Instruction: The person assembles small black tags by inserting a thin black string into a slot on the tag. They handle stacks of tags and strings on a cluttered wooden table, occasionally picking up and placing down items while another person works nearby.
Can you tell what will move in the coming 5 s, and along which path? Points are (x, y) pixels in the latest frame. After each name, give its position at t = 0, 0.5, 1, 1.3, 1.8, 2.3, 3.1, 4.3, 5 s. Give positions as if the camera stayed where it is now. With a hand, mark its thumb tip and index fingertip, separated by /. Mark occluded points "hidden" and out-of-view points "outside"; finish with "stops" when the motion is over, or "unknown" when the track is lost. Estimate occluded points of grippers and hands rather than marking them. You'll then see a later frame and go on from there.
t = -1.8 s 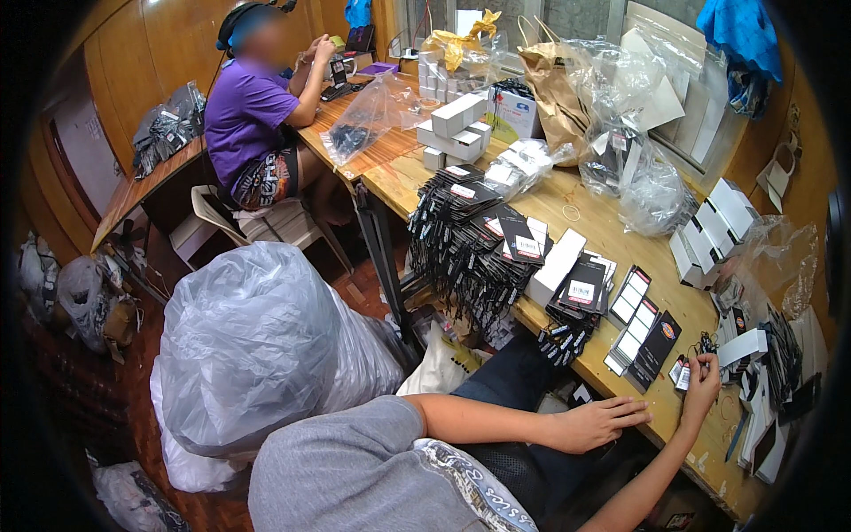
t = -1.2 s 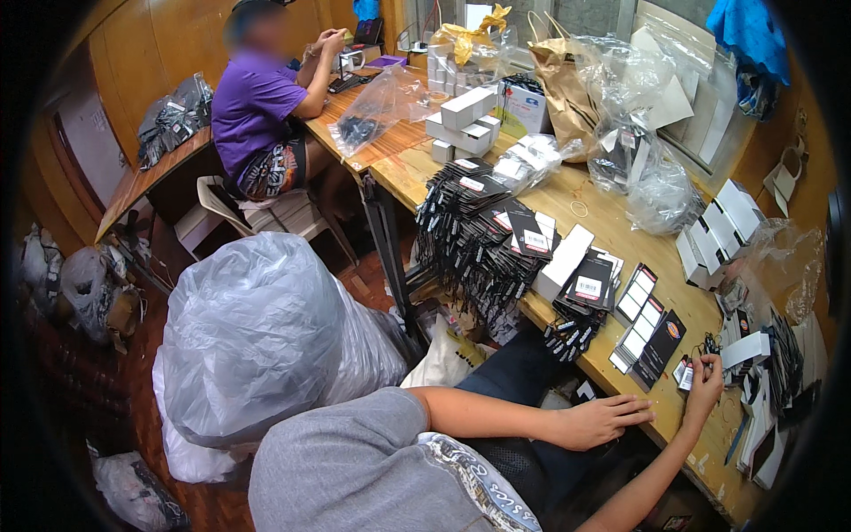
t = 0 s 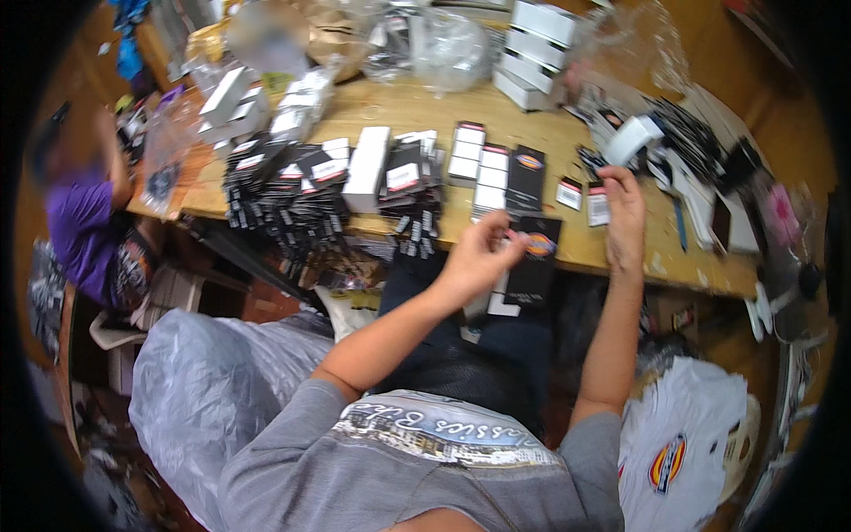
black and white Dickies tag bundle: (527, 266) (549, 277) (521, 285) (508, 281) (510, 283) (509, 289) (514, 285) (492, 298) (504, 308)
small barcode tag: (598, 206) (563, 257) (535, 266) (521, 261) (521, 263) (522, 269) (525, 266) (512, 284) (521, 294)
thin black string with fastener: hidden hidden hidden (596, 168) (624, 151) (584, 161) (618, 131) (599, 237) (603, 272)
left hand: (524, 243)/(520, 241) (545, 257)/(538, 250) (522, 263)/(518, 249) (509, 260)/(505, 247) (509, 261)/(506, 247) (511, 267)/(504, 260) (510, 264)/(514, 255) (496, 287)/(499, 275) (510, 294)/(511, 285)
right hand: (608, 178)/(603, 173) (576, 235)/(584, 236) (616, 162)/(620, 163) (594, 160)/(601, 159) (627, 140)/(625, 140) (585, 162)/(588, 159) (624, 129)/(610, 120) (624, 229)/(628, 223) (621, 260)/(606, 240)

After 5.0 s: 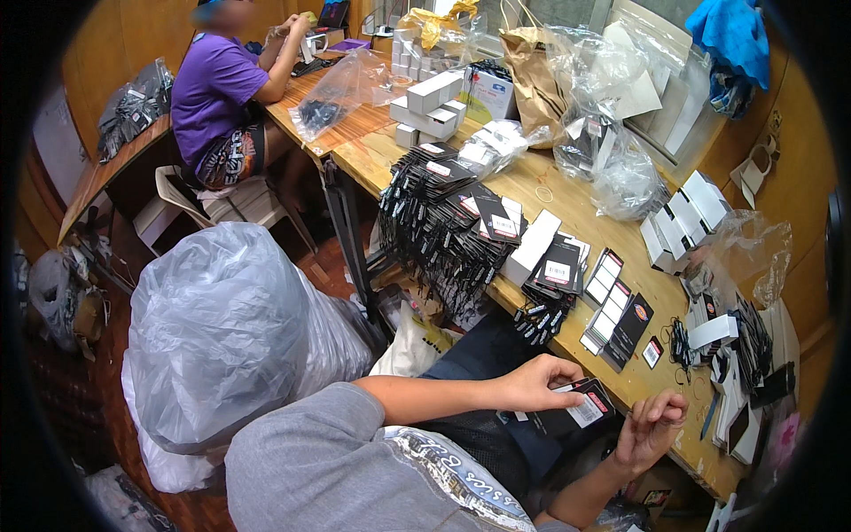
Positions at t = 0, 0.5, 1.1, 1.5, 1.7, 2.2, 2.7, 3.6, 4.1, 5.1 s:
black and white Dickies tag bundle: (569, 412) (560, 405) (552, 397) (560, 372) (555, 359) (554, 343) (556, 347) (567, 355) (567, 359) (544, 387)
small barcode tag: (588, 408) (580, 402) (573, 395) (579, 362) (573, 351) (579, 354) (580, 357) (573, 368) (576, 364) (557, 389)
thin black string with fastener: (658, 419) (670, 429) (674, 433) (642, 395) (622, 372) (600, 365) (595, 364) (596, 362) (591, 368) (575, 381)
left hand: (581, 404)/(583, 398) (571, 399)/(572, 394) (565, 390)/(567, 384) (575, 361)/(574, 349) (563, 343)/(560, 324) (568, 345)/(551, 319) (566, 352)/(553, 329) (565, 358)/(567, 346) (565, 340)/(575, 334) (568, 371)/(574, 364)
right hand: (674, 416)/(672, 398) (689, 419)/(703, 393) (738, 453)/(745, 438) (689, 414)/(689, 419) (624, 379)/(629, 375) (588, 360)/(593, 364) (591, 359)/(596, 363) (586, 368)/(592, 370) (586, 372)/(596, 372) (575, 376)/(587, 376)

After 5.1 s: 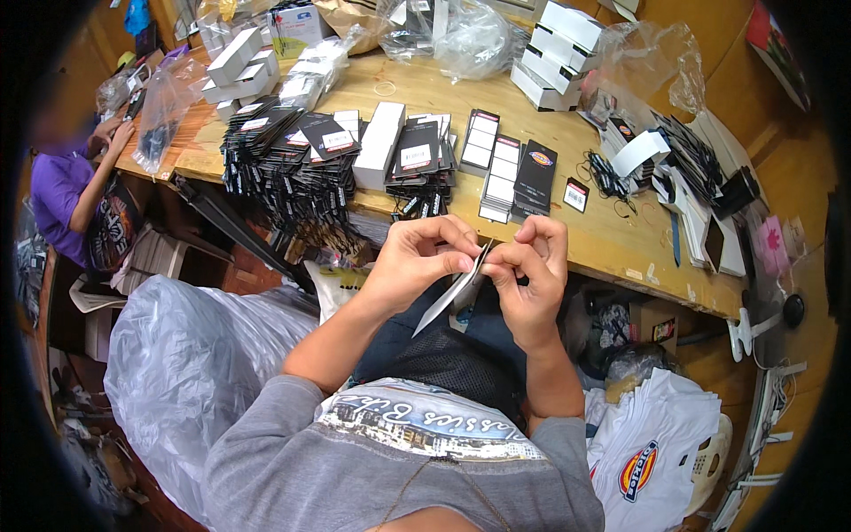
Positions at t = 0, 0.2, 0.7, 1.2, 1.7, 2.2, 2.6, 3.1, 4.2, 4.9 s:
black and white Dickies tag bundle: (453, 287) (443, 283) (446, 275) (457, 297) (468, 307) (527, 322) (559, 329) (550, 324) (331, 128) (331, 128)
small barcode tag: (469, 283) (458, 280) (454, 273) hidden hidden hidden (560, 314) (550, 300) (332, 139) (332, 139)
thin black string with fastener: (487, 265) (475, 271) (495, 276) (514, 268) (506, 274) (546, 287) (583, 264) (572, 266) hidden hidden
left hand: (469, 258)/(475, 247) (451, 247)/(451, 247) (437, 237)/(439, 232) (484, 264)/(493, 250) (495, 271)/(484, 251) (540, 293)/(534, 261) (573, 299)/(572, 284) (559, 289)/(566, 290) (363, 103)/(386, 94) (475, 142)/(481, 99)
right hand: (483, 260)/(497, 255) (480, 275)/(485, 269) (538, 291)/(528, 276) (529, 269)/(526, 260) (519, 276)/(518, 268) (559, 286)/(559, 278) (598, 254)/(596, 248) (584, 252)/(584, 249) (499, 199)/(495, 180) (563, 169)/(574, 152)

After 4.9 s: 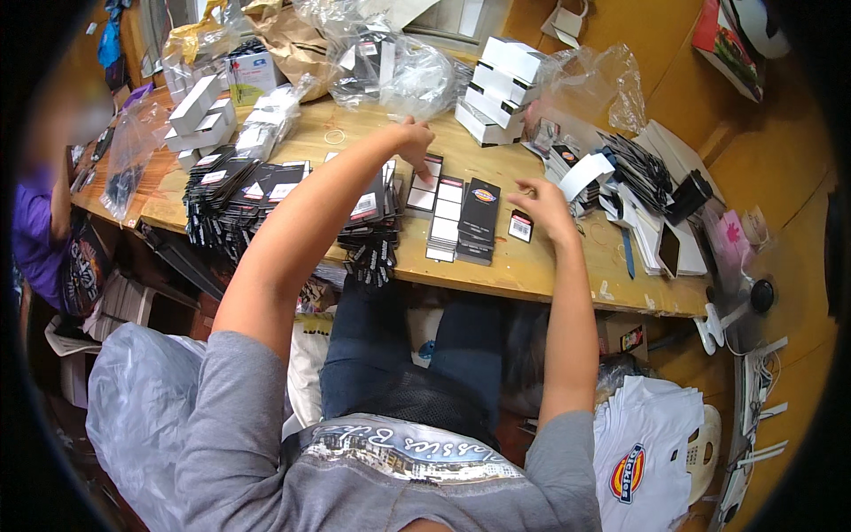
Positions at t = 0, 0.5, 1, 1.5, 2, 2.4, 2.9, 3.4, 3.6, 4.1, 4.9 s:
long white label tag: (424, 184) (429, 167) (481, 172) (454, 221) (468, 244) (460, 287) (426, 320) (427, 342) (427, 326) hidden hidden
black Dickies tag: (480, 213) (484, 206) (494, 183) (485, 220) (489, 250) (472, 300) (450, 303) (455, 310) (462, 299) (464, 344) (418, 331)
small barcode tag: (520, 226) (520, 226) (520, 226) (524, 215) (497, 239) (471, 287) (461, 295) (465, 304) (473, 288) (498, 326) (453, 292)
thin black string with fastener: hidden hidden hidden hidden hidden hidden (551, 187) (582, 141) (575, 158) (526, 278) (489, 302)
left hand: (422, 184)/(427, 141) (430, 146)/(431, 124) (490, 140)/(484, 135) (475, 170)/(474, 172) (483, 217)/(482, 211) (468, 271)/(471, 256) (453, 281)/(457, 269) (459, 286)/(464, 276) (468, 272)/(477, 259) (499, 306)/(503, 295) (437, 281)/(442, 260)
right hand: (508, 203)/(519, 184) (488, 192)/(499, 174) (519, 162)/(523, 159) (526, 221)/(534, 208) (513, 230)/(525, 227) (576, 195)/(574, 193) (552, 177)/(554, 179) (589, 137)/(581, 136) (586, 159)/(581, 145) (560, 250)/(552, 234) (464, 311)/(465, 303)

